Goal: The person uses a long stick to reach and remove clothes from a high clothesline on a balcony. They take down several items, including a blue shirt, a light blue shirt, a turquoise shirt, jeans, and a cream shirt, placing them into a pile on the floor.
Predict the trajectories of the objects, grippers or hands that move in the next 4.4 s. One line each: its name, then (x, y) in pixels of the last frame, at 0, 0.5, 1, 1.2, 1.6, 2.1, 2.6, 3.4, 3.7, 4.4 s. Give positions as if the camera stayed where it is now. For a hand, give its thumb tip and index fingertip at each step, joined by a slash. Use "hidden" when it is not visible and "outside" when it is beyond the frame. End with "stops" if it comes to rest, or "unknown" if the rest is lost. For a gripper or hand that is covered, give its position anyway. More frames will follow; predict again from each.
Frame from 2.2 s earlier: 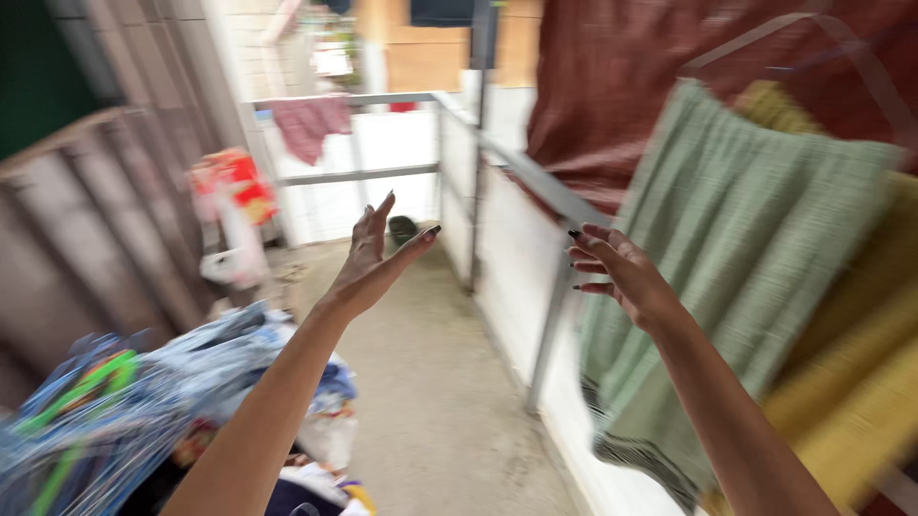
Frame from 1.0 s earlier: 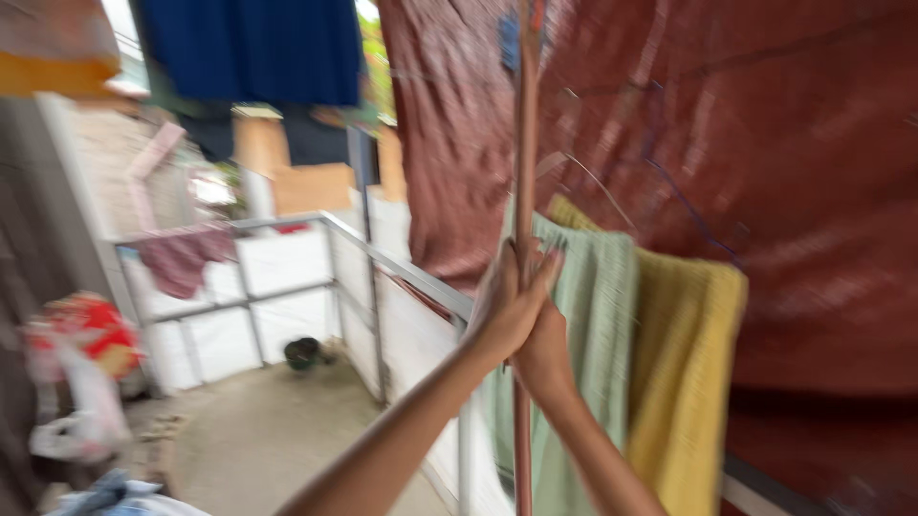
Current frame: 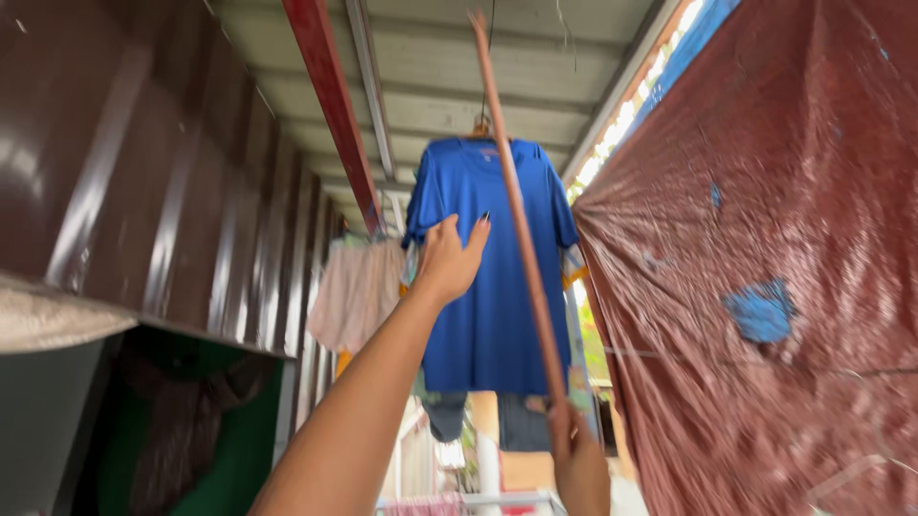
long reddish-brown stick: (536, 294) (535, 273) (530, 264) (523, 262) (520, 246) (520, 235) (525, 229) (540, 290) (553, 339) (653, 512)
pair of blue T-shirts: (491, 265) (491, 265) (491, 265) (491, 265) (491, 265) (491, 265) (526, 252) (530, 316) (570, 376) outside
orange hanger and blue wire hanger pair: (482, 136) (482, 136) (482, 136) (482, 136) (482, 136) (482, 136) (504, 140) (520, 185) (548, 260) (618, 433)
left hand: (483, 228)/(448, 222) (429, 198)/(398, 175) (435, 176)/(402, 154) (436, 175)/(403, 154) (435, 179)/(407, 163) (432, 185)/(406, 174) (424, 192)/(401, 183) (456, 235)/(443, 197) (490, 281)/(470, 243) (559, 374)/(547, 361)
right hand: (554, 415)/(570, 402) (551, 324)/(555, 308) (538, 337)/(546, 314) (532, 323)/(538, 303) (523, 294)/(527, 277) (523, 269)/(528, 255) (533, 254)/(534, 249) (529, 263)/(533, 291) (546, 330)/(547, 359) outside

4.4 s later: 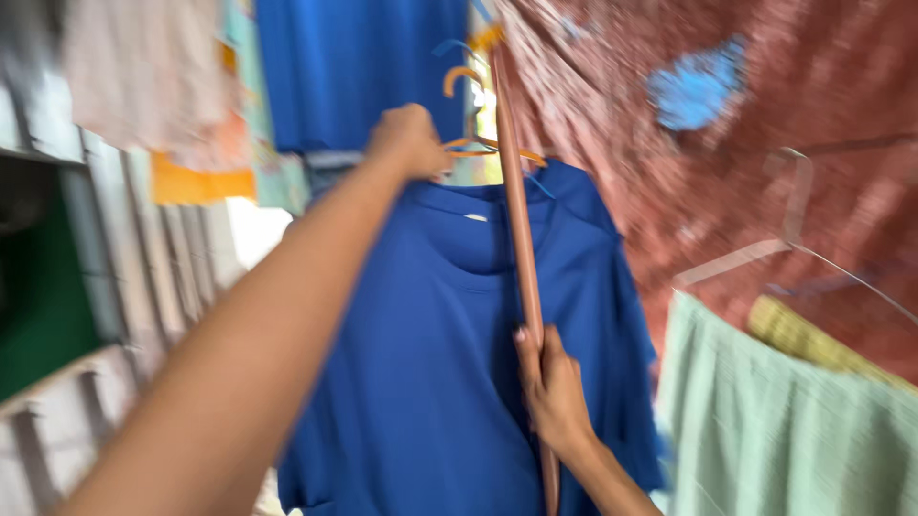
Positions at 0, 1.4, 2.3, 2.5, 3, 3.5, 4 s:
long reddish-brown stick: (529, 294) (756, 413) hidden hidden hidden hidden hidden
pair of blue T-shirts: (459, 365) outside outside outside outside outside outside
orange hanger and blue wire hanger pair: (470, 149) (489, 361) outside outside outside outside outside
left hand: (447, 165)/(434, 151) (491, 357)/(457, 392) outside outside outside outside outside
right hand: (524, 329)/(528, 354) (543, 455)/(595, 397) (452, 411)/(444, 424) outside/(352, 470) (333, 506)/(324, 508) outside outside

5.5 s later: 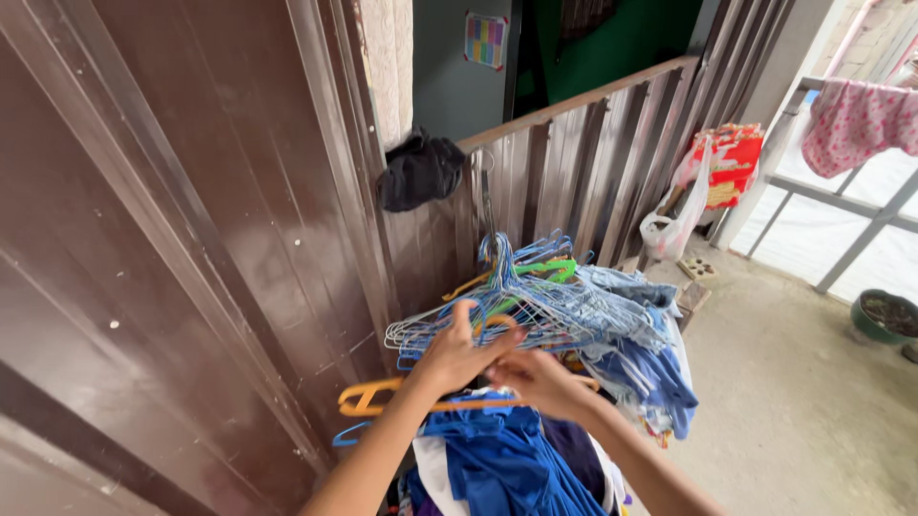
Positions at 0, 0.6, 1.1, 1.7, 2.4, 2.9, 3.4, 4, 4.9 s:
orange hanger and blue wire hanger pair: (466, 387) (523, 286) (490, 289) (498, 303) (528, 328) hidden hidden hidden hidden
left hand: (519, 333)/(465, 300) (507, 276)/(482, 252) (470, 302)/(455, 298) (472, 311)/(458, 283) (869, 172)/(844, 101) outside outside unknown
right hand: (491, 375)/(488, 375) (527, 268)/(526, 285) (477, 264)/(504, 282) (515, 317)/(515, 265) outside unknown

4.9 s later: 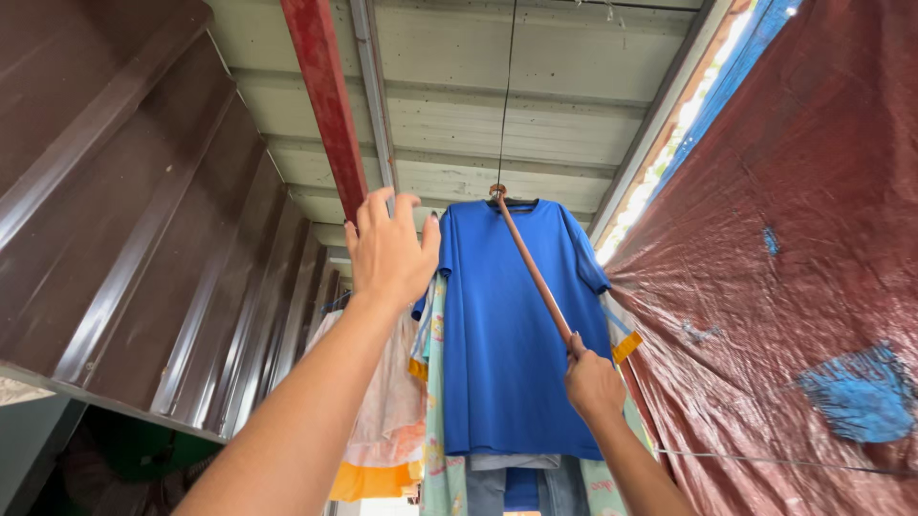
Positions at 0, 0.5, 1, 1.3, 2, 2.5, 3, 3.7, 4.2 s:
long reddish-brown stick: (554, 308) (544, 308) (529, 310) (530, 301) (549, 318) (537, 364) outside outside hidden
blue T-shirt: (519, 327) (519, 327) (519, 327) (516, 302) (506, 303) (536, 387) outside outside hidden
bunch of orange and black hangers: (509, 202) (509, 202) (509, 202) (500, 181) (514, 178) (496, 211) (545, 471) outside outside
pale green floral garment: (442, 416) (442, 416) (442, 416) (433, 359) (555, 431) outside outside hidden hidden
light blue sleeveless top: (514, 462) (514, 462) (514, 462) (514, 426) (477, 421) hidden hidden hidden hidden
left hand: (433, 220)/(414, 203) (407, 229)/(392, 217) (400, 227)/(388, 217) (400, 236)/(386, 227) (410, 247)/(396, 232) (440, 285)/(410, 242) (517, 485)/(479, 408) outside outside
right hand: (571, 352)/(573, 333) (554, 305)/(545, 313) (534, 296)/(527, 306) (533, 282)/(524, 288) (547, 293)/(541, 294) (518, 338)/(528, 349) outside outside outside

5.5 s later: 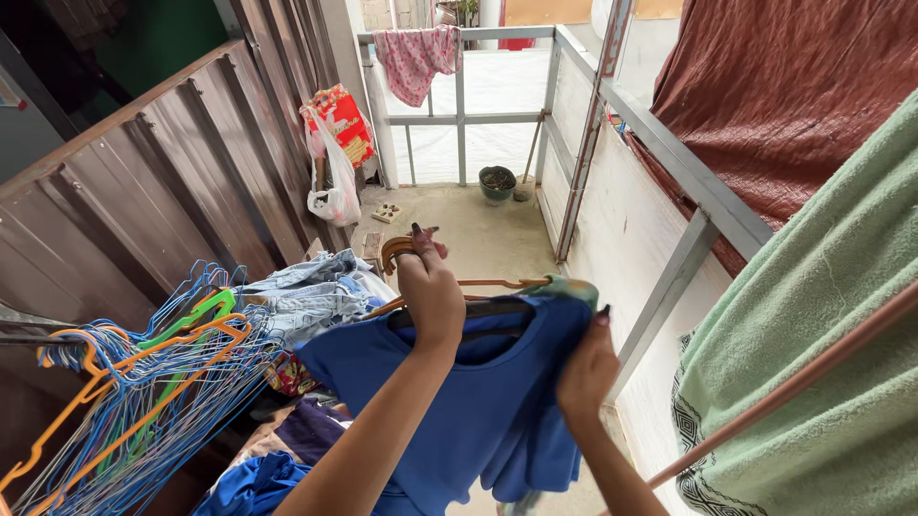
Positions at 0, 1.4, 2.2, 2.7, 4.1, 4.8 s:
blue T-shirt: (445, 401) (413, 398) (459, 311) (414, 315) (425, 347) (331, 240)
bunch of orange and black hangers: (459, 304) (300, 203) (317, 342) (300, 389) (234, 376) (261, 336)
pale green floral garment: (571, 291) (375, 308) (404, 273) (374, 273) (361, 312) (358, 204)
light blue sleeveless top: hidden (354, 303) (389, 359) (361, 382) (292, 370) (306, 324)
left hand: (425, 232)/(447, 249) (183, 179)/(195, 173) (298, 211)/(311, 233) (271, 266)/(286, 281) (180, 272)/(196, 307) (189, 276)/(208, 302)
right hand: (600, 318)/(577, 344) (455, 342)/(460, 330) (388, 265)/(380, 264) (379, 247)/(380, 254) (407, 259)/(411, 267) (250, 163)/(278, 172)

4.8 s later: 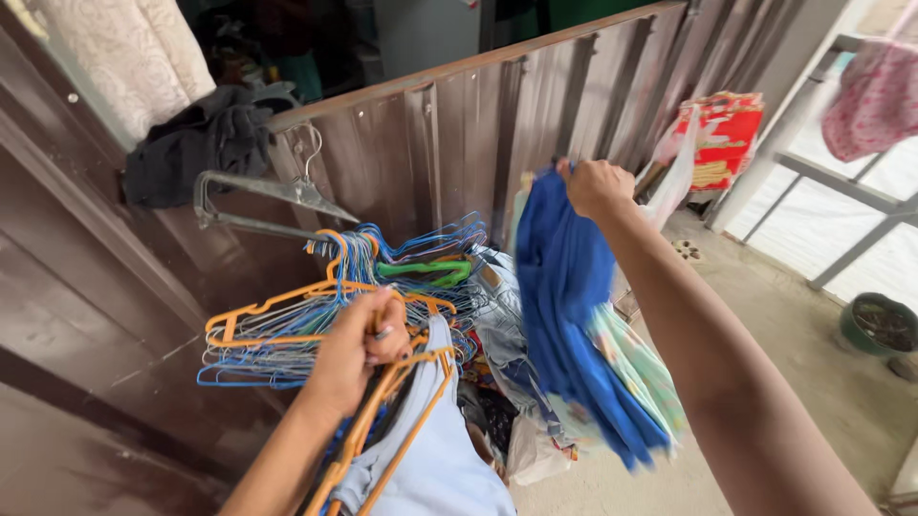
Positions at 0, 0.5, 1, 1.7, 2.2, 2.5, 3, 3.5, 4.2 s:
blue T-shirt: (574, 308) (583, 328) outside outside stops
bunch of orange and black hangers: (384, 423) (225, 515) outside outside (18, 480) (77, 452) outside (1, 401) outside
pale green floral garment: (631, 380) outside stops
light blue sleeveless top: (438, 451) outside outside outside outside outside outside outside outside
left hand: (380, 293)/(373, 335) (205, 334)/(185, 379) outside outside outside outside outside outside outside
right hand: (560, 164)/(582, 188) (587, 180)/(600, 222) (354, 283)/(370, 292) (159, 476)/(153, 470) (214, 428)/(207, 411) (278, 299)/(275, 283) outside/(168, 490) outside (335, 249)/(337, 284)

